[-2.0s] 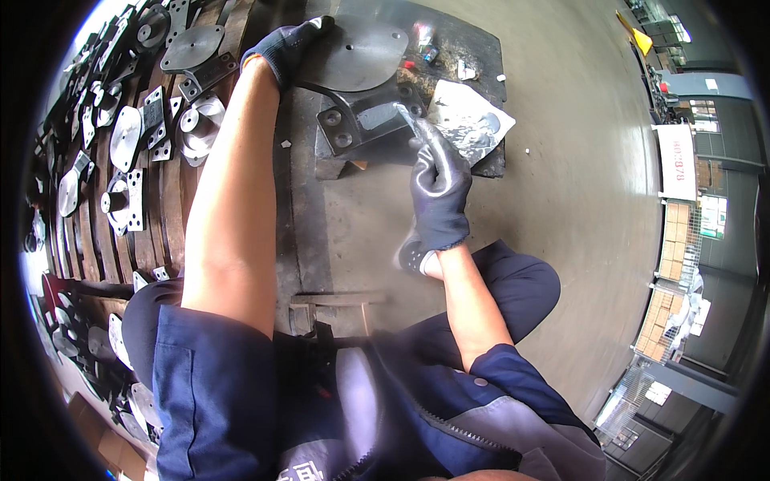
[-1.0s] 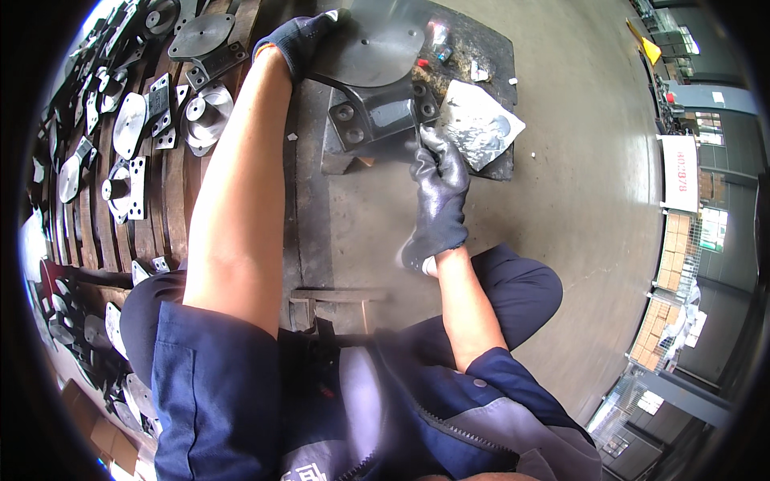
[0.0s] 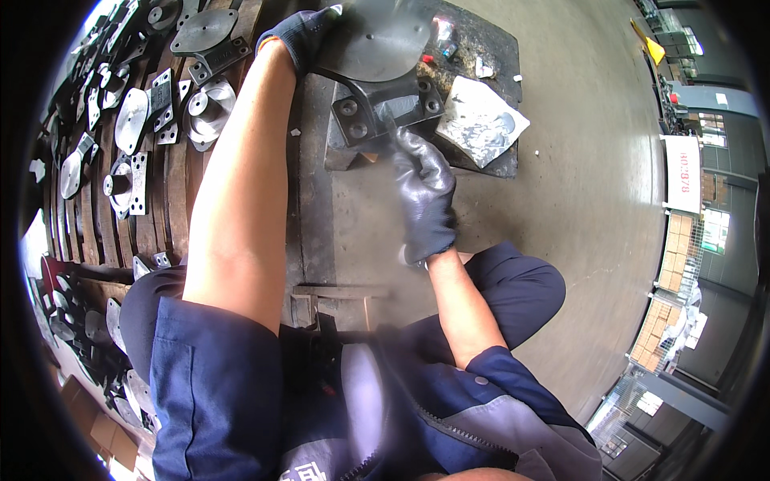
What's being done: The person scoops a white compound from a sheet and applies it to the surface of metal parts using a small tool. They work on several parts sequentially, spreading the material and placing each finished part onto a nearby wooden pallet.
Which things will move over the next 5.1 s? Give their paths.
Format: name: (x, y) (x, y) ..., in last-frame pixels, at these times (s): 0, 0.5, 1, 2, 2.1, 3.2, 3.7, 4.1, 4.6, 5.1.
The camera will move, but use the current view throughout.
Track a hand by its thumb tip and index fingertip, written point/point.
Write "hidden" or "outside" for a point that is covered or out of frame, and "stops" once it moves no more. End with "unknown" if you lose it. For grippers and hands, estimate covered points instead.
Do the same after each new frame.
metal bracket with oval plate: (374, 67) (374, 68) (371, 68) (389, 77) (384, 72) (148, 435) (187, 445) (187, 434) hidden hidden
small flat metal scraper: (391, 125) (398, 126) (422, 118) (379, 147) (369, 142) outside outside outside (470, 6) (540, 38)
left hand: (352, 25)/(337, 20) (351, 20)/(345, 20) (350, 11)/(339, 24) (364, 38)/(361, 35) (363, 40)/(362, 36) (141, 450)/(152, 452) (196, 460)/(200, 464) (187, 454)/(199, 457) (168, 443)/(175, 449) (76, 293)/(75, 296)
right hand: (395, 156)/(398, 139) (407, 153)/(403, 144) (427, 146)/(423, 129) (401, 135)/(378, 122) (396, 135)/(373, 123) (342, 28)/(322, 24) (411, 0)/outside (412, 4)/(373, 8) (477, 15)/(437, 8) (550, 61)/(527, 40)

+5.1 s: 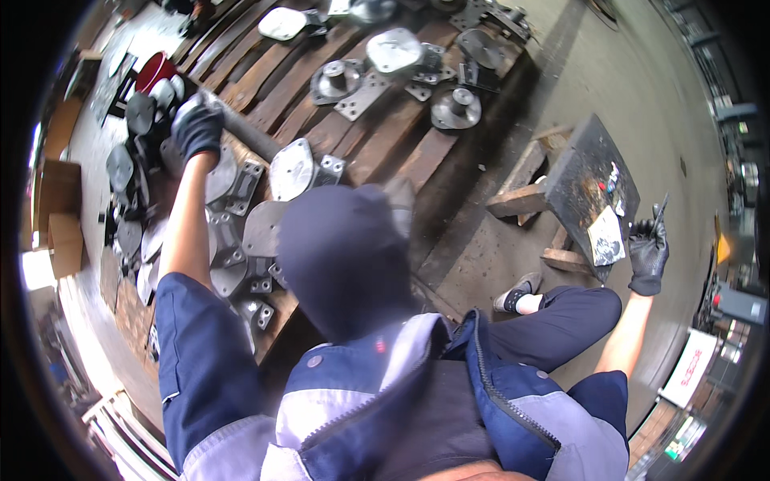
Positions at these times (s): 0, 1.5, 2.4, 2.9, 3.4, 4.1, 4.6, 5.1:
small flat metal scraper: (662, 209) (646, 216) (641, 209) (634, 195) (627, 193) (643, 214) (653, 265) (624, 271)
metal bracket with oval plate: (405, 55) (405, 55) (401, 57) (407, 51) (405, 53) (450, 78) (586, 182) (533, 162)
left hand: (217, 101)/(207, 101) (469, 44)/(444, 29) (377, 78)/(378, 84) (397, 65)/(395, 59) (382, 50)/(397, 49) (444, 63)/(437, 62) (551, 165)/(573, 160) (494, 158)/(506, 150)
right hand: (660, 224)/(655, 207) (643, 230)/(637, 217) (640, 225)/(634, 210) (633, 211)/(626, 199) (630, 208)/(623, 199) (646, 235)/(632, 220) (653, 286)/(641, 268) (625, 289)/(617, 282)

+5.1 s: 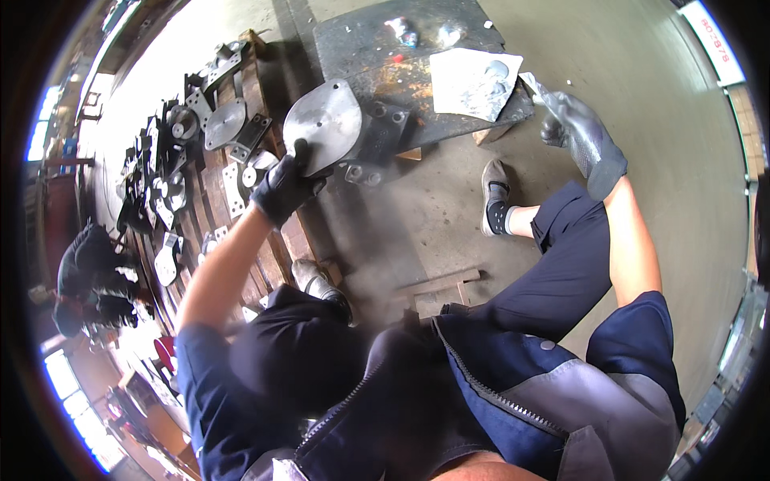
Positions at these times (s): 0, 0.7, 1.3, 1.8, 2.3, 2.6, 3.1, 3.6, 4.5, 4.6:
small flat metal scraper: (533, 84) (530, 104) (519, 101) (521, 97) (512, 98) (510, 103) (421, 103) (381, 135) (389, 132) (390, 130)
metal bracket with oval plate: (342, 131) (344, 124) (340, 127) (343, 126) (345, 126) (347, 124) (353, 123) stops
left hand: (320, 173)/(320, 153) (291, 126)/(304, 127) (286, 131)/(304, 134) (288, 128)/(300, 130) (291, 128)/(301, 128) (291, 123)/(305, 123) (309, 125)/(310, 126) stops
right hand: (559, 99)/(542, 103) (544, 105)/(544, 112) (535, 110)/(532, 108) (533, 106)/(535, 107) (530, 110)/(525, 103) (524, 107)/(520, 107) (464, 118)/(431, 101) (415, 130)/(382, 126) (402, 115)/(394, 116) (404, 112)/(397, 113)

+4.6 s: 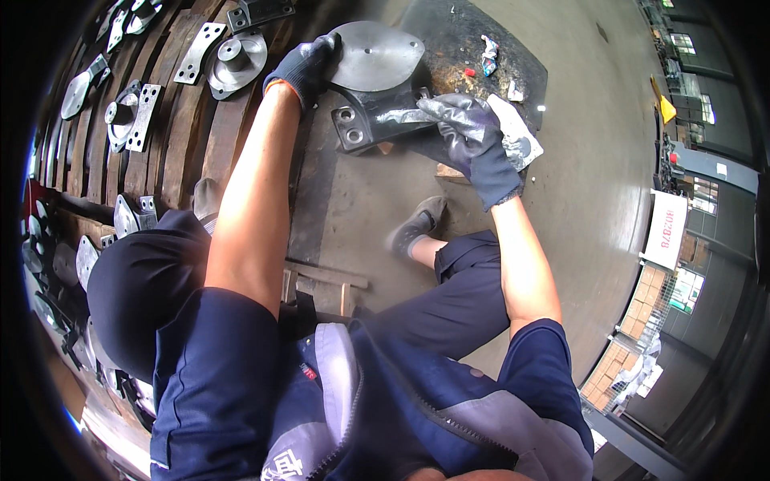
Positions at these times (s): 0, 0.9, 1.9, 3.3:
small flat metal scraper: (411, 117) (418, 129) (402, 133) (397, 129)
right hand: (438, 114)/(430, 108) (455, 140)/(446, 130) (409, 160)/(409, 147) (402, 157)/(405, 143)

